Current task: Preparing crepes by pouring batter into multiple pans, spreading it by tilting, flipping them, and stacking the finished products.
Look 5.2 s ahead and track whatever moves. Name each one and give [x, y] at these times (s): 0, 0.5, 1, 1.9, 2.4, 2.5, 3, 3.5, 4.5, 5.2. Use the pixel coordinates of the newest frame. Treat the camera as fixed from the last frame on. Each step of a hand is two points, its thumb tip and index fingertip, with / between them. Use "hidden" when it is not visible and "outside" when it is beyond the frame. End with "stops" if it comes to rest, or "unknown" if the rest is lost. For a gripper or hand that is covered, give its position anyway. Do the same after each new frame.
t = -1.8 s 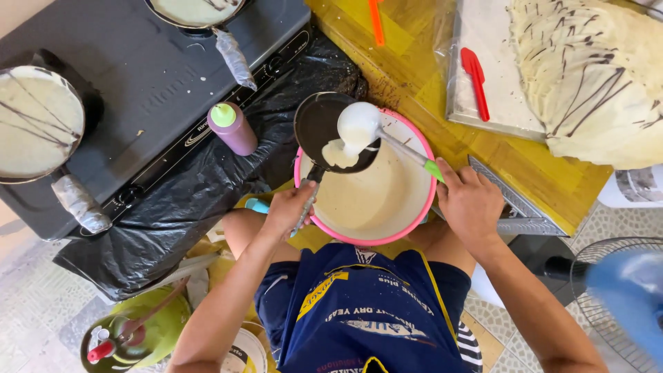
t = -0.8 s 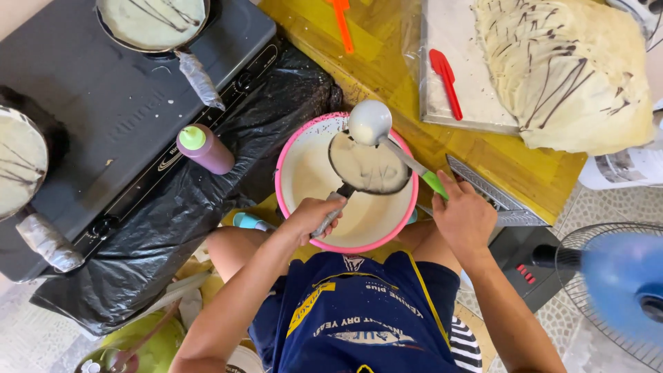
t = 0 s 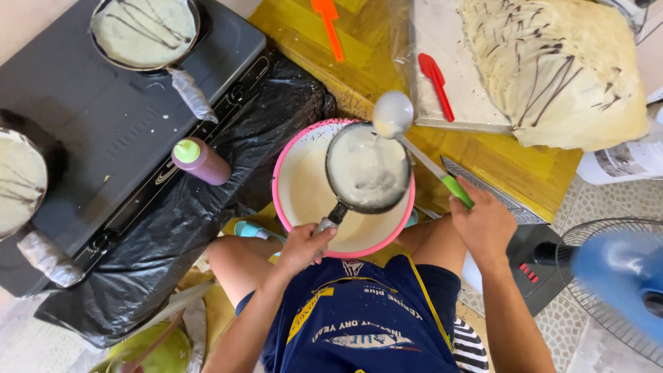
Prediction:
small black crepe pan with wrapped handle: [368, 169] [342, 175] [352, 174] [338, 172] [324, 186] [321, 174] [297, 123] [142, 24] [161, 53] [161, 53]
small black crepe pan with wrapped handle: [145, 29] [145, 29] [145, 29] [145, 29] [145, 29] [145, 29] [134, 22] outside [577, 103] [174, 124]
metal ladle with green handle: [420, 154] [383, 218] [389, 155] [397, 202] [372, 234] [369, 233] [382, 237] stops
left hand: [333, 231]/[327, 243] [300, 242]/[287, 233] [320, 237]/[319, 247] [295, 240]/[281, 232] [286, 240]/[286, 244] [299, 238]/[286, 240] [298, 199]/[296, 217] [192, 76]/[204, 91] [287, 211]/[306, 220] [277, 234]/[265, 216]
right hand: [454, 199]/[460, 180] [412, 231]/[410, 232] [425, 207]/[426, 185] [426, 229]/[426, 214] [382, 245]/[392, 241] [378, 247]/[389, 228] [190, 65]/[184, 88] [380, 87]/[351, 76] [534, 191]/[567, 173] [281, 200]/[295, 228]

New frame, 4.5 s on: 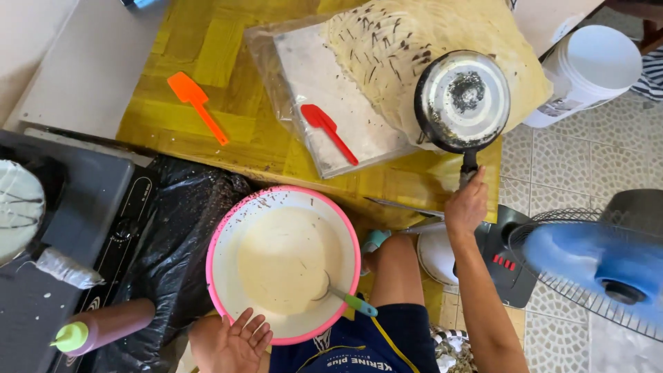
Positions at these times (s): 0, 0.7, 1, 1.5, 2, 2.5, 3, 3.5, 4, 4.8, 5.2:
small black crepe pan with wrapped handle: [463, 102] [19, 334] outside [223, 320] [276, 295] [39, 368] outside [179, 284] [237, 284] [212, 279] [222, 257]
metal ladle with green handle: [342, 295] [342, 295] [342, 295] [342, 295] [342, 295] [342, 295] [342, 295] [331, 281] [322, 280] [258, 249] [283, 268]
purple squeeze bottle with green cap: [106, 325] [99, 322] [97, 321] [307, 310] [377, 312] [201, 275] [157, 288] [115, 301] stops
left hand: [225, 317]/[253, 311] outside/[178, 366] outside outside [290, 355]/[295, 363] outside outside [220, 370]/outside [241, 339]/[226, 360] [245, 337]/[263, 344] [257, 304]/[271, 316]
right hand: [465, 191]/[485, 167] [192, 336]/[223, 352] [91, 359]/[93, 299] [287, 341]/[290, 294] [342, 334]/[356, 291] [189, 297]/[192, 242] [230, 296]/[225, 270] [366, 272]/[368, 274] [382, 284]/[373, 265] [329, 274]/[309, 263] [346, 298]/[329, 282]

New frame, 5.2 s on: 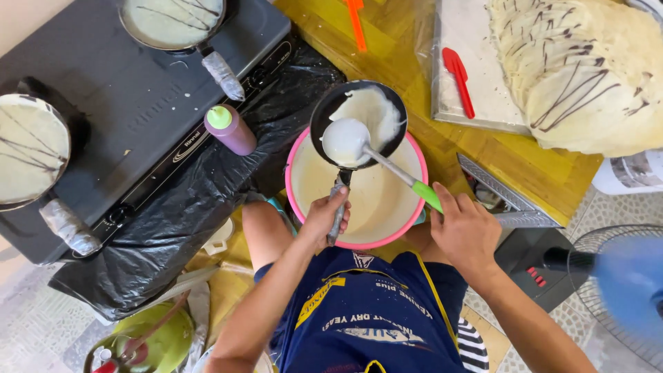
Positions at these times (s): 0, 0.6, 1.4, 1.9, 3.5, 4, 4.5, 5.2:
small black crepe pan with wrapped handle: [358, 124] [388, 163] [373, 173] [363, 166] [26, 151] stops
small black crepe pan with wrapped handle: [27, 151] [27, 151] [27, 151] [27, 151] [532, 2] outside outside [123, 193]
metal ladle with green handle: [388, 166] [431, 153] [397, 217] [382, 225] [410, 227] stops
left hand: [346, 188]/[349, 206] [347, 216]/[338, 227] [295, 212]/[300, 217] [320, 218]/[305, 218] unknown
right hand: [438, 210]/[435, 188] [456, 202]/[466, 184] [416, 232]/[415, 226] [387, 245]/[406, 213] [521, 100]/[542, 77] [555, 46]/[574, 13] outside [251, 177]/[270, 159]

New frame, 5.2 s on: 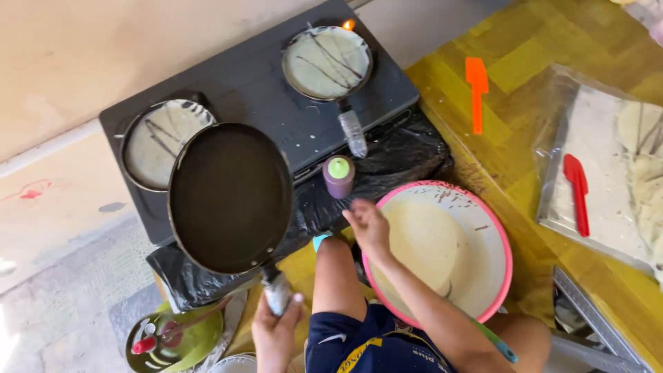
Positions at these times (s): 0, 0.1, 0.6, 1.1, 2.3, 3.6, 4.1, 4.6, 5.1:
small black crepe pan with wrapped handle: [230, 198] [201, 211] [393, 237] [470, 261] [393, 231] [412, 209] [456, 207] [481, 251] [467, 240]
metal ladle with green handle: [483, 329] [483, 329] [483, 329] [483, 329] [455, 307] [487, 219] [481, 251] [521, 252] [536, 261]
purple squeeze bottle with green cap: [338, 177] [340, 179] [467, 295] [548, 316] [333, 176] stops
left hand: [302, 297]/[293, 293] [269, 303]/[264, 316] [365, 308]/[357, 324] [427, 317]/[415, 333] [358, 300]/[343, 319] [378, 260]/[380, 284] [421, 262]/[420, 283] [428, 295]/[413, 308] [418, 294]/[400, 307]
right hand: [339, 219]/[361, 208] [330, 199]/[365, 166] [434, 299]/[454, 261] [513, 322]/[543, 306] [480, 330]/[483, 328] [547, 285]/[541, 262] [539, 317]/[534, 291] [553, 324]/[565, 300] [573, 336]/[585, 316]

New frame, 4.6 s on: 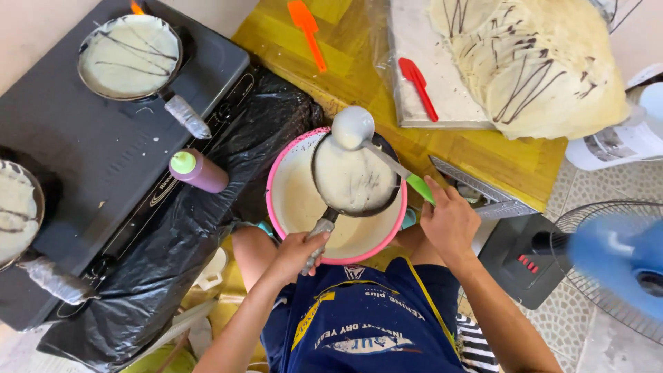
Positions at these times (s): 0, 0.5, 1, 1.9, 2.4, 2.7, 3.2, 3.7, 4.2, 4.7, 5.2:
small black crepe pan with wrapped handle: [129, 57] [129, 57] [129, 57] [112, 52] outside [132, 38] [136, 42] stops
small black crepe pan with wrapped handle: [356, 173] [345, 170] [346, 186] [295, 144] [265, 73] [321, 158] [313, 175] [308, 186] [316, 183] [281, 177] [275, 183]
metal ladle with green handle: [385, 159] [404, 160] [379, 226] [383, 233] stops
left hand: [327, 233]/[322, 249] [321, 236]/[313, 255] [287, 241]/[275, 243] [294, 215]/[295, 234] [278, 148]/[283, 164] [324, 214]/[324, 232] [315, 236]/[315, 254] [320, 268]/[312, 276] [327, 268]/[321, 276] [306, 260]/[302, 266] [304, 259]/[301, 262]
right hand: [428, 204]/[428, 180] [446, 205]/[449, 185] [403, 239]/[400, 235] [170, 103]/[175, 114] [206, 54]/[212, 63] [181, 100]/[187, 103] [254, 148]/[256, 131] [436, 255]/[443, 249] [447, 241]/[448, 234] [297, 142]/[290, 139] [229, 157]/[225, 158]

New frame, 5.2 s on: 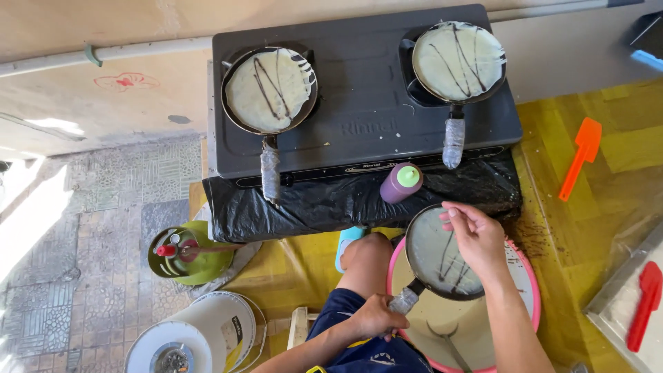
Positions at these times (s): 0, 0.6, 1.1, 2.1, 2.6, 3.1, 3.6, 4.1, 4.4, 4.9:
small black crepe pan with wrapped handle: [269, 90] [269, 90] [310, 41] outside outside outside [319, 161] [366, 210] [476, 301] [485, 293]
small black crepe pan with wrapped handle: [448, 252] [458, 267] [320, 118] hidden hidden [264, 87] stops
purple squeeze bottle with green cap: [401, 182] [401, 182] [401, 182] [401, 182] [401, 182] [401, 182] [401, 182] [475, 236] [530, 349] outside
left hand: [406, 325]/[401, 322] [405, 332]/[399, 326] [329, 194]/[323, 199] unknown
right hand: [452, 212]/[443, 205] [289, 183]/[293, 180] [356, 169]/[333, 162] outside outside outside [405, 235]/[414, 243] [456, 241]/[479, 224] [508, 363]/[529, 337] outside/[539, 366]

